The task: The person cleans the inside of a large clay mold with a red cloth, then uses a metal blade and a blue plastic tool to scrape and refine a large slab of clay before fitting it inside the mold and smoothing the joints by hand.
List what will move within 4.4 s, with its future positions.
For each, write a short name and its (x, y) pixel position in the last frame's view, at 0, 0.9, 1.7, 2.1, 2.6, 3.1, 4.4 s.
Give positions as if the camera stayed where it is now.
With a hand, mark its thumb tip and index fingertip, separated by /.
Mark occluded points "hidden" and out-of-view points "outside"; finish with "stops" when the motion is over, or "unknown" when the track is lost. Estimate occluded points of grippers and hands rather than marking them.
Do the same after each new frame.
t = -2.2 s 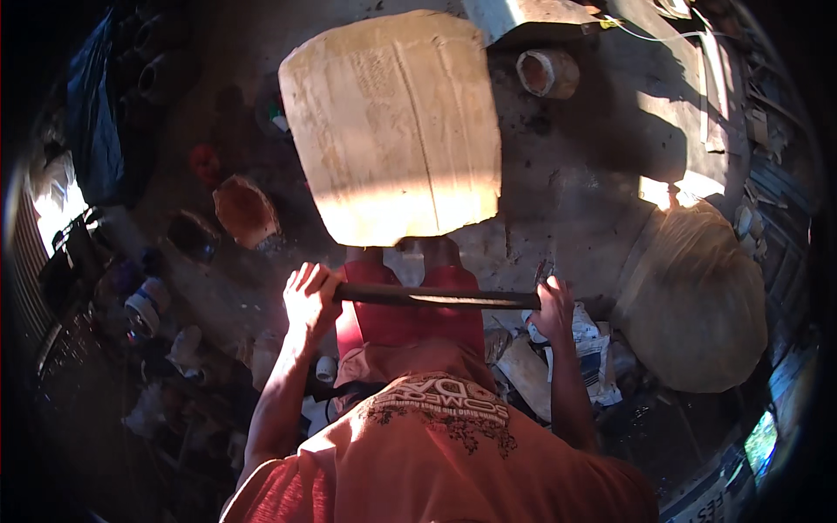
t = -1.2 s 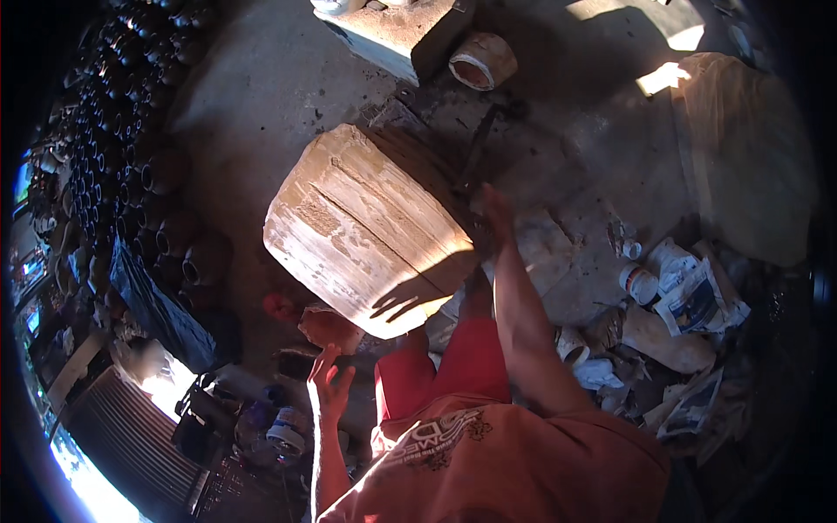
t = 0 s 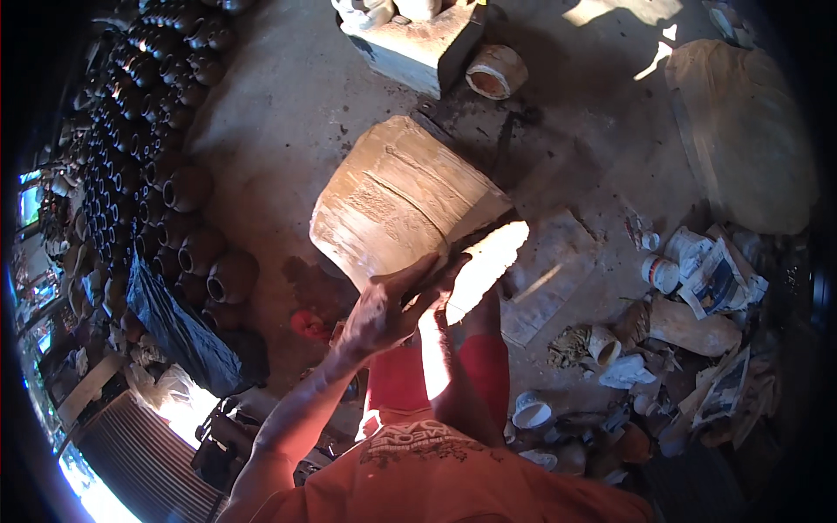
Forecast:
large clay slab: (412, 222) (480, 427) (382, 359) (370, 370) (374, 337) (369, 344) (371, 332)
left hand: (434, 293)/(430, 250) (464, 412)/(490, 380) (378, 381)/(365, 353) (371, 400)/(356, 371) (368, 359)/(373, 344) (366, 362)/(351, 357) (354, 357)/(338, 358)
right hand: (485, 249)/(462, 234) (473, 441)/(482, 393) (385, 352)/(381, 342) (368, 369)/(365, 357) (378, 325)/(379, 309) (376, 334)/(375, 328) (370, 318)/(367, 303)

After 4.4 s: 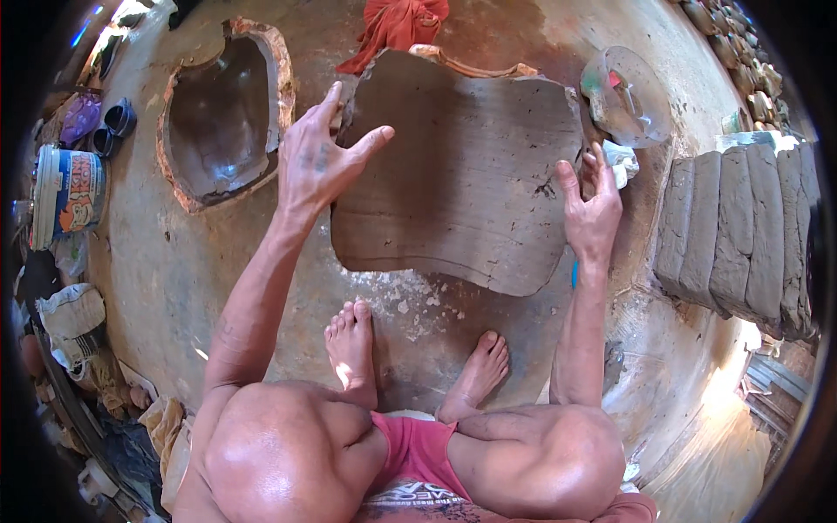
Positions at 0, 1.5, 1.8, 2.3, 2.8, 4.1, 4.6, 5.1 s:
large clay slab: (455, 177) (463, 223) (434, 271) (451, 286) (413, 302) (450, 293) (463, 288) (476, 283)
orange pot mold half: (468, 68) (463, 212) (434, 264) (446, 288) (409, 324) (446, 275) (459, 271) (465, 269)
left hand: (383, 138)/(345, 92) (371, 179)/(380, 163) (317, 228)/(331, 201) (377, 294)/(335, 243) (326, 251)/(307, 192) (362, 250)/(362, 210) (375, 238)/(376, 198) (380, 232)/(382, 196)
right hand: (563, 164)/(593, 152) (534, 288)/(521, 276) (556, 286)/(521, 271) (506, 325)/(557, 307) (403, 347)/(461, 278) (425, 240)/(465, 167) (467, 183)/(486, 115) (439, 101)/(438, 68)

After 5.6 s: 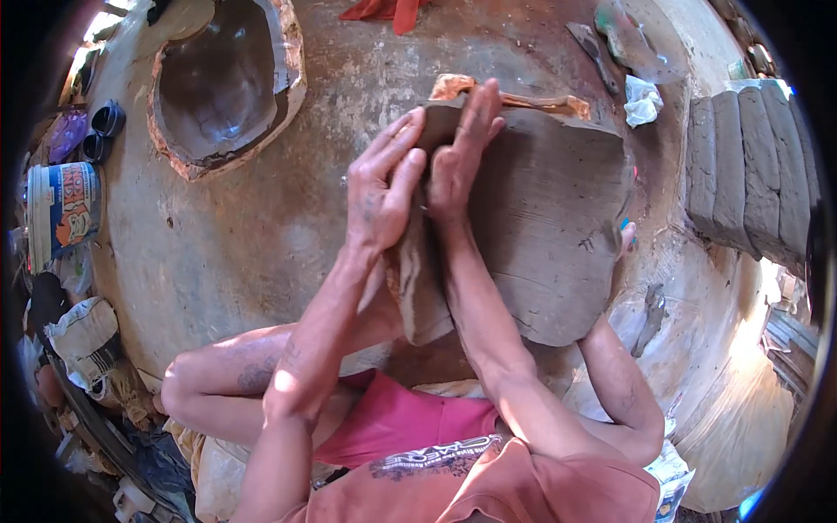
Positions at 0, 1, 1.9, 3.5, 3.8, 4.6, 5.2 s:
large clay slab: (517, 222) (545, 268) (505, 230) (516, 222) (510, 228) (496, 225) (513, 225)
left hand: (414, 157)/(414, 119) (510, 209)/(508, 133) (563, 199)/(538, 148) (602, 120)/(557, 56) (639, 175)/(583, 91) (589, 275)/(576, 207) (389, 122)/(351, 74)
right hand: (443, 136)/(486, 83) (610, 355)/(658, 284) (631, 253)/(634, 202) (641, 266)/(636, 206) (658, 276)/(643, 202) (661, 267)/(649, 191) (441, 218)/(473, 163)

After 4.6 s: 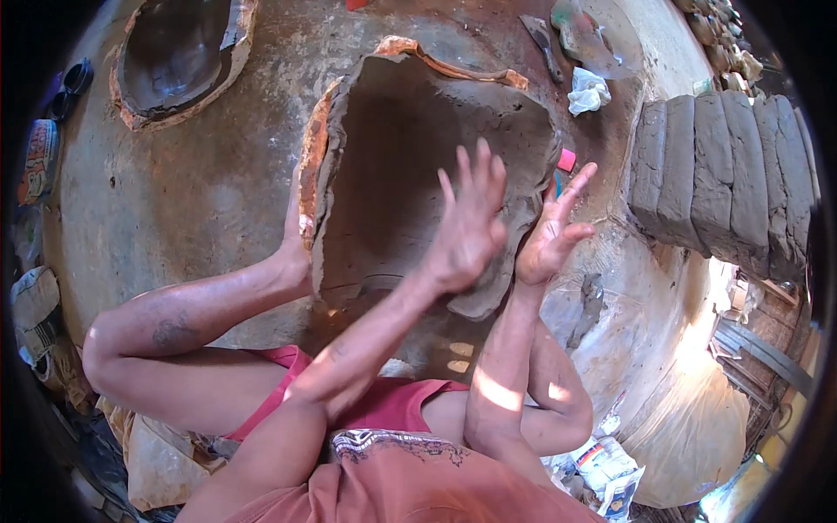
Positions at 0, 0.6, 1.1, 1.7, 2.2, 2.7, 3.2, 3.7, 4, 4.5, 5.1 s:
large clay slab: (421, 186) (434, 184) (451, 184) (442, 167) (436, 185) (440, 190) (431, 192) (410, 176) (421, 177) (428, 180) (407, 175)
orange pot mold half: (416, 178) (416, 178) (436, 179) (430, 162) (429, 176) (435, 183) (427, 184) (409, 171) (418, 173) (424, 176) (402, 169)
left hand: (520, 246)/(509, 177) (320, 66)/(298, 28) (338, 92)/(356, 69) (322, 104)/(342, 79) (385, 75)/(370, 66) (399, 82)/(388, 65) (403, 77)/(386, 62) (393, 69)/(386, 70) (310, 47)/(334, 43) (258, 79)/(294, 67) (255, 85)/(278, 69)
right hand: (599, 236)/(590, 167) (366, 176)/(405, 125) (403, 122)/(449, 63) (380, 87)/(403, 39) (460, 80)/(498, 67) (446, 91)/(491, 79) (424, 86)/(477, 70) (402, 77)/(462, 58) (562, 110)/(599, 108) (579, 312)/(590, 321) (582, 343)/(584, 345)

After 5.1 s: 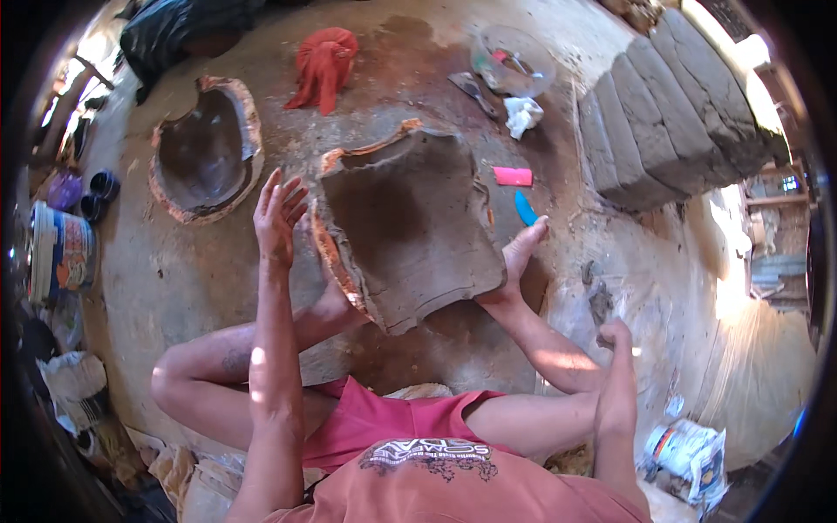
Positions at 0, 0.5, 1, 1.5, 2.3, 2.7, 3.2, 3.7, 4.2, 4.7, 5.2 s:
large clay slab: (408, 229) (408, 229) (408, 229) (408, 229) (408, 229) (407, 231) (413, 228) (417, 231) stops
small clay strip: (602, 309) (451, 254) (401, 259) (364, 281) (365, 159) (367, 157) (372, 156) (368, 158) (373, 159) (377, 156) (366, 154)
left hand: (273, 187)/(284, 174) (424, 187)/(469, 163) (394, 205)/(411, 117) (420, 242)/(426, 121) (295, 166)/(290, 154) (315, 184)/(323, 169) (322, 185)/(323, 172) (333, 185)/(332, 174) (339, 184)/(338, 175) (331, 185)/(340, 181) (331, 186)/(338, 181)
right hand: (604, 332)/(607, 334) (475, 232)/(487, 173) (479, 225)/(478, 138) (481, 264)/(463, 123) (379, 170)/(379, 142) (374, 175)/(354, 157) (391, 171)/(361, 152) (398, 170)/(379, 149) (407, 168)/(393, 148) (419, 157)/(404, 139) (401, 151)/(402, 116)

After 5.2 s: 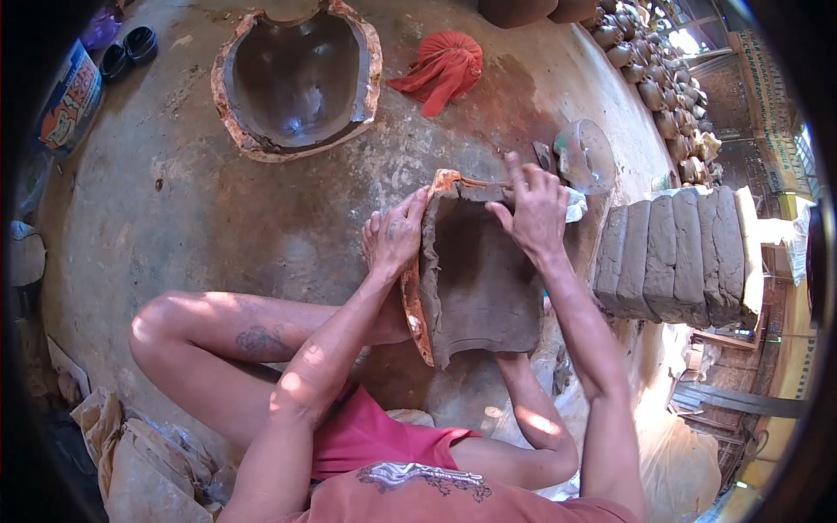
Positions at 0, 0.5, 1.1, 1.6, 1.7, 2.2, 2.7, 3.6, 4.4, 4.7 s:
small scrap lump of clay: (560, 373) (560, 373) (560, 373) (560, 373) (560, 373) (560, 373) (560, 373) (560, 373) (565, 367) (563, 284)
left hand: (420, 197)/(418, 191) (421, 198)/(420, 191) (424, 197)/(422, 189) (406, 195)/(419, 192) (406, 194)/(420, 192) (404, 191)/(419, 188) (411, 191)/(420, 190) (401, 188)/(407, 188) (371, 179)/(373, 181) (370, 184)/(373, 182)
right hand: (497, 201)/(513, 170) (508, 192)/(536, 184) (573, 186)/(572, 180) (483, 235)/(500, 183) (463, 234)/(486, 182) (512, 198)/(512, 206) (487, 217)/(492, 216) (609, 332)/(603, 343) (550, 364)/(568, 375) (553, 290)/(558, 281)

